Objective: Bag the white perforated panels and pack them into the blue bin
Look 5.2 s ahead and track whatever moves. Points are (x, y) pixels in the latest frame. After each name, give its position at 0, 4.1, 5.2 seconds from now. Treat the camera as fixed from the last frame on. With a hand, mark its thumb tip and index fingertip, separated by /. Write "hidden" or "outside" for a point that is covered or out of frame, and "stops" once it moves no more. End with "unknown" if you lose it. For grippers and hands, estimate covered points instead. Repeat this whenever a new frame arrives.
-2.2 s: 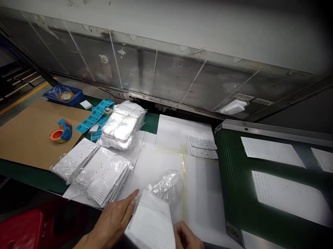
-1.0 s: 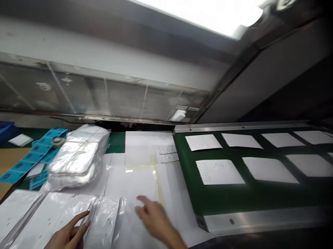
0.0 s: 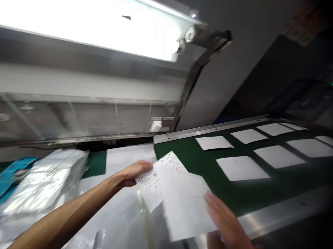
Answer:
white perforated panel: (187, 204) hidden (46, 246)
left hand: (156, 165)/(160, 170) outside outside

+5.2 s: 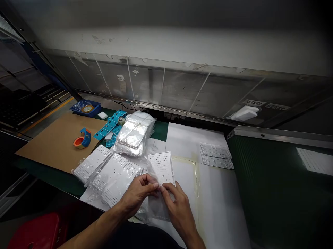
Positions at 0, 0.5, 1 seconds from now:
white perforated panel: (162, 176) (162, 176) (195, 197)
clear plastic bag: (156, 190) (156, 196) (165, 182)
left hand: (157, 184)/(155, 185) (153, 184)/(150, 187) (156, 170)/(156, 167)
right hand: (165, 187)/(161, 189) (167, 187)/(164, 192) (197, 200)/(196, 195)

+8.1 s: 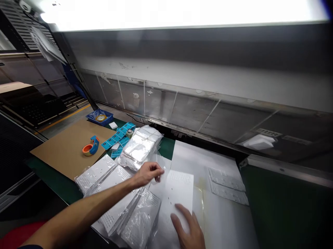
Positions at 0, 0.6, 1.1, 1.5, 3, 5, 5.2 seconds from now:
white perforated panel: (177, 204) (176, 196) (167, 246) (163, 244) (158, 239) hidden hidden
clear plastic bag: (158, 173) (165, 217) (180, 196) (177, 181) (160, 248) hidden hidden
white perforated panel: hidden hidden hidden hidden hidden outside (213, 214)
left hand: (163, 169)/(160, 174) (161, 214)/(157, 210) (164, 188)/(167, 188) (162, 203)/(164, 195) outside unknown
right hand: (173, 211)/(174, 204) (180, 212)/(177, 211) outside outside/(189, 235) (169, 231)/(165, 222) outside outside

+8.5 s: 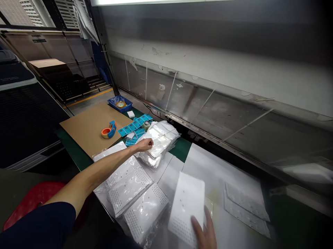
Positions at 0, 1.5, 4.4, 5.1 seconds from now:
white perforated panel: hidden (186, 195) outside outside
clear plastic bag: (159, 140) (176, 206) outside outside
left hand: (154, 147)/(154, 145) (179, 207)/(178, 210) outside/(178, 247) outside

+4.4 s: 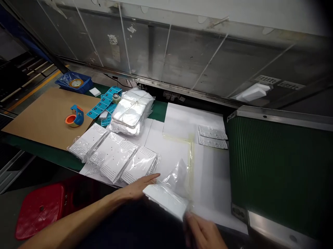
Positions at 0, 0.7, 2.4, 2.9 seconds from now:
white perforated panel: (166, 201) (164, 193) hidden hidden
clear plastic bag: (173, 187) (167, 204) hidden hidden
white perforated panel: hidden hidden outside (211, 149)
left hand: (157, 183)/(163, 179) (166, 235)/(173, 244) unknown
right hand: (184, 214)/(185, 235) (173, 184)/(167, 180) outside unknown

